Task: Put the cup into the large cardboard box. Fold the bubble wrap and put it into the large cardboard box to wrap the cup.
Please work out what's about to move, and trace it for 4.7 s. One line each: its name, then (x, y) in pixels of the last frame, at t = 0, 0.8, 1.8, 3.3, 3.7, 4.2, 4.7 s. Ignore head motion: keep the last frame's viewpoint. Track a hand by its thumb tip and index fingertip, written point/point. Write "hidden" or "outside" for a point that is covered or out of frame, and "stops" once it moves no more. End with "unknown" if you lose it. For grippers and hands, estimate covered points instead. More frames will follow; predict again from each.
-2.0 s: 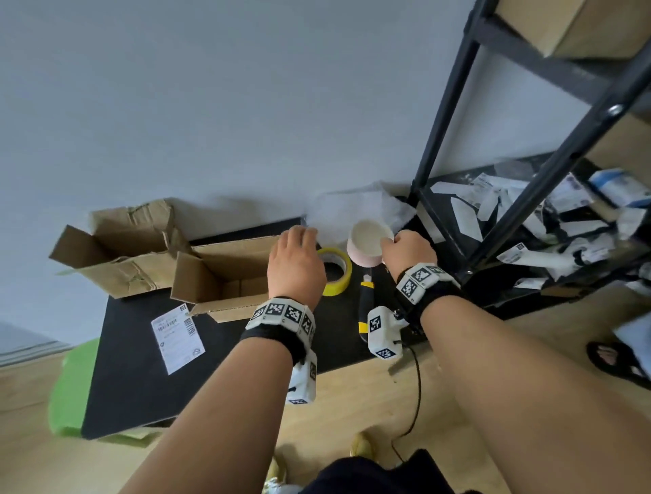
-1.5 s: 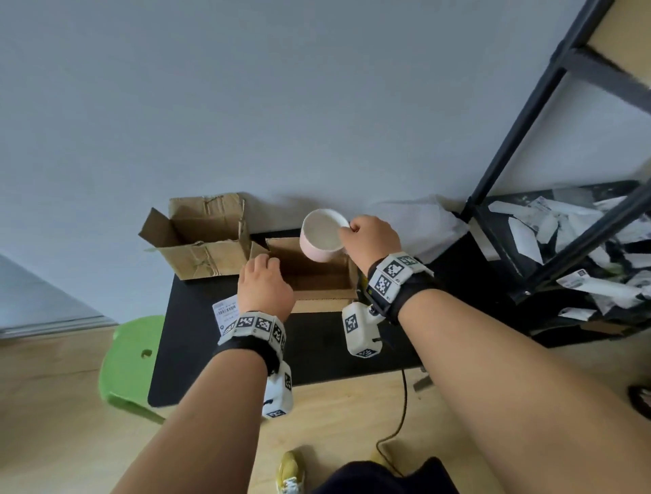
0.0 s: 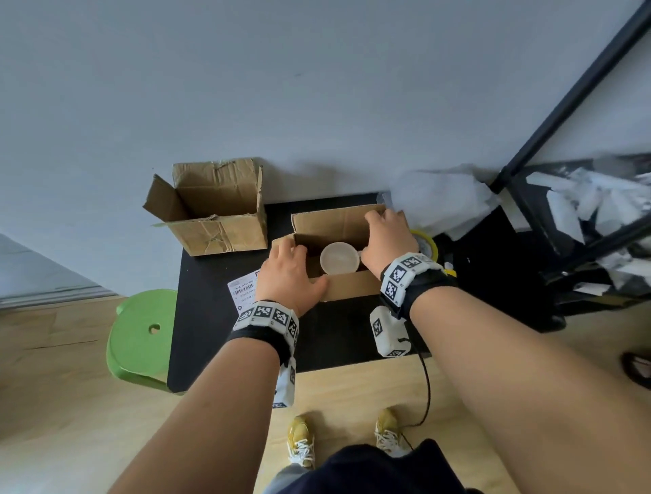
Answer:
large open cardboard box: (334, 255) (341, 255) (347, 247) stops
bubble wrap sheet: (439, 201) (439, 201) (439, 201) (407, 141) (345, 205) (339, 245) (342, 250)
left hand: (330, 272)/(307, 250) (333, 284)/(317, 230) (404, 223)/(389, 202) (378, 172)/(347, 154) (306, 226)/(280, 200) (299, 262)/(304, 243) (312, 259)/(307, 255)
right hand: (366, 249)/(369, 221) (380, 261)/(372, 219) (454, 226)/(453, 209) (479, 120)/(464, 122) (402, 180)/(405, 154) (378, 241)/(368, 230) (374, 246)/(369, 244)

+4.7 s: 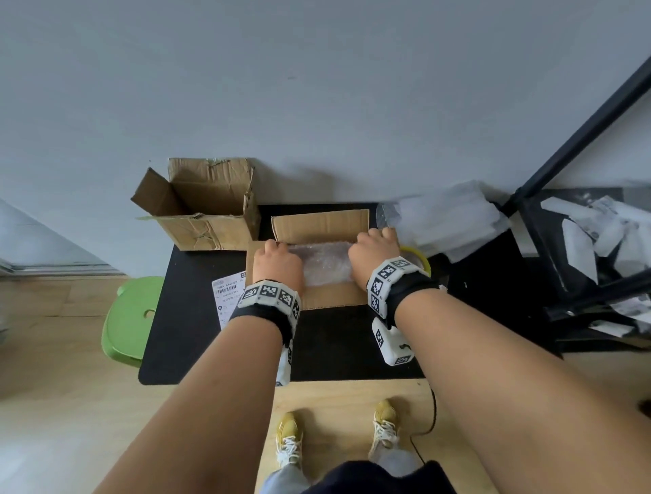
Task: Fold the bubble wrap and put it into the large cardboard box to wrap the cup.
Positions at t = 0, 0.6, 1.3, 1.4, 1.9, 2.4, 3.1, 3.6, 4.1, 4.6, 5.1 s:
bubble wrap sheet: (446, 219) (446, 219) (446, 219) (446, 219) (446, 219) (445, 215) (467, 171) (417, 131) (359, 170) (323, 256) (330, 257)
left hand: (292, 269)/(290, 263) (300, 272)/(301, 259) (304, 258)/(307, 245) (318, 232)/(324, 221) (417, 206)/(419, 192) (413, 233)/(410, 230) (415, 202)/(403, 196) (366, 150)/(336, 176) (312, 192)/(307, 190) (285, 238)/(274, 257) (303, 273)/(304, 254)
right hand: (358, 262)/(356, 258) (353, 260)/(348, 260) (357, 246)/(346, 238) (374, 225)/(360, 215) (481, 220)/(473, 209) (488, 208)/(493, 203) (514, 174)/(526, 168) (468, 150)/(460, 149) (411, 163)/(422, 168) (374, 234)/(374, 237) (377, 240)/(377, 218)

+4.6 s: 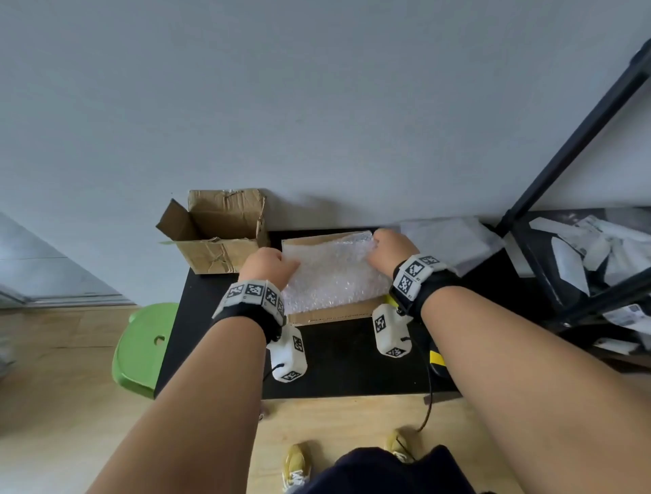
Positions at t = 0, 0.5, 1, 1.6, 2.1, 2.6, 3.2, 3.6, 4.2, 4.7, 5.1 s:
bubble wrap sheet: (450, 242) (450, 242) (450, 242) (450, 242) (450, 242) (450, 242) (450, 242) (450, 242) (458, 225) (444, 207) (388, 177)
left hand: (296, 257)/(286, 275) (312, 289)/(312, 272) (301, 285)/(307, 265) (311, 289)/(311, 275) (309, 287)/(307, 287) (330, 233)/(340, 222) (418, 245)/(426, 229) (433, 274)/(433, 259) (433, 236)/(433, 219) (430, 182)/(429, 183) (360, 178)/(365, 177)
right hand: (377, 251)/(377, 254) (379, 257)/(378, 238) (362, 275)/(350, 259) (354, 278)/(348, 277) (354, 283)/(351, 280) (399, 234)/(392, 231) (478, 252)/(476, 242) (485, 251)/(485, 249) (498, 218)/(488, 213) (473, 168)/(460, 163) (440, 163)/(446, 171)

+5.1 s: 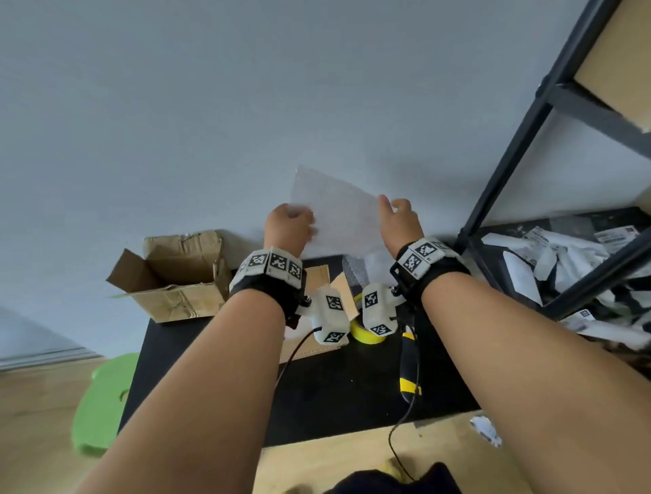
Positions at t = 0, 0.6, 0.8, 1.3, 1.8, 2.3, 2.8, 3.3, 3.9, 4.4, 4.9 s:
bubble wrap sheet: (336, 212) (274, 276) (278, 302) (293, 309) (293, 310) (294, 317) stops
left hand: (306, 216)/(311, 215) (246, 283)/(242, 283) (257, 312)/(246, 318) (252, 316)/(247, 292) (256, 333)/(264, 307) (269, 331)/(270, 311) (271, 324)/(271, 314) (269, 326)/(267, 324) (270, 329)/(269, 323) (342, 262)/(347, 252) (377, 279)/(377, 268)
right hand: (381, 196)/(390, 202) (318, 259)/(324, 229) (321, 271)/(321, 262) (330, 289)/(325, 272) (318, 323)/(306, 293) (318, 314)/(310, 300) (311, 309)/(309, 307) (325, 317)/(324, 314) (320, 307)/(314, 308) (418, 271)/(407, 262) (424, 272)/(413, 264)

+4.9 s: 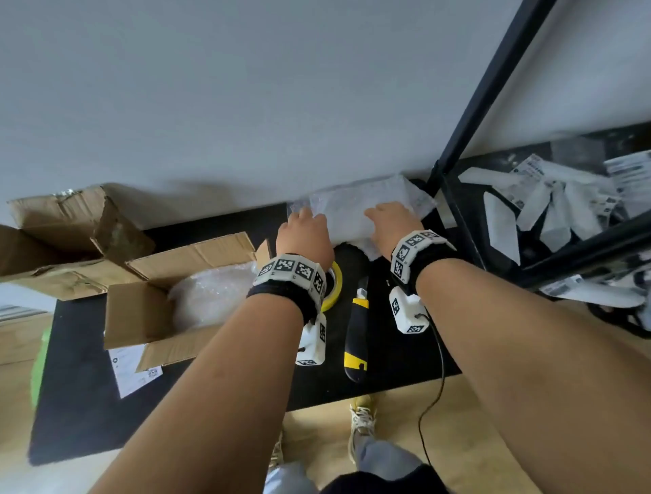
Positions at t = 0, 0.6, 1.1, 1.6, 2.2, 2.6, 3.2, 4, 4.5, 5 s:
large open cardboard box: (188, 299) (188, 299) (188, 299) (188, 299) (188, 299) (188, 299) (188, 299) (188, 299) (188, 299) (214, 291)
bubble wrap sheet: (356, 209) (353, 206) (294, 132) (186, 142) (163, 163) (178, 190) (129, 142) (134, 223) (138, 281) (143, 303)
left hand: (317, 241)/(319, 224) (304, 224)/(311, 205) (258, 164)/(235, 144) (152, 152)/(142, 137) (101, 146)/(101, 99) (151, 186)/(138, 147) (90, 148)/(115, 164) (111, 217)/(110, 207) (107, 267)/(98, 254) (117, 328)/(118, 306)
right hand: (380, 225)/(369, 213) (383, 211)/(376, 207) (340, 115)/(334, 129) (214, 118)/(223, 91) (194, 150)/(190, 106) (179, 149)/(174, 141) (131, 155)/(185, 130) (183, 194)/(132, 198) (137, 288)/(154, 259) (156, 320)/(160, 296)

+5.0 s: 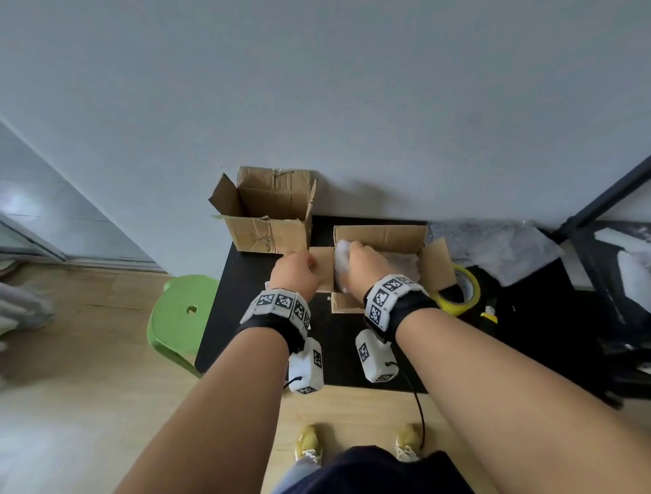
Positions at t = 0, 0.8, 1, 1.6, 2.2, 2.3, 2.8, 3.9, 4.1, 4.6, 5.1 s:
large open cardboard box: (384, 269) (379, 264) (380, 265) (384, 269) (352, 265) stops
bubble wrap sheet: (343, 260) (342, 268) (344, 272) (351, 271) (351, 271) (351, 271) (351, 271) (351, 271) (351, 271) (351, 271) hidden
bubble wrap sheet: (496, 247) (496, 247) (496, 247) (496, 247) (496, 247) (496, 247) (496, 247) (569, 200) (561, 207) (530, 190) (512, 212)
left hand: (315, 274)/(313, 259) (318, 282)/(325, 261) (324, 280)/(324, 261) (324, 255)/(329, 252) (450, 222)/(457, 206) (474, 229)/(478, 214) (474, 254)/(476, 243) (537, 186)/(491, 188) (526, 198)/(531, 208) (483, 197)/(498, 191) (480, 206)/(477, 180)
right hand: (349, 276)/(352, 259) (344, 272)/(346, 279) (353, 276)/(351, 263) (374, 261)/(359, 254) (543, 249)/(526, 243) (549, 262)/(538, 258) (515, 264)/(498, 245) (592, 191)/(596, 179) (585, 180)/(587, 174) (545, 203)/(544, 197) (550, 188)/(529, 175)

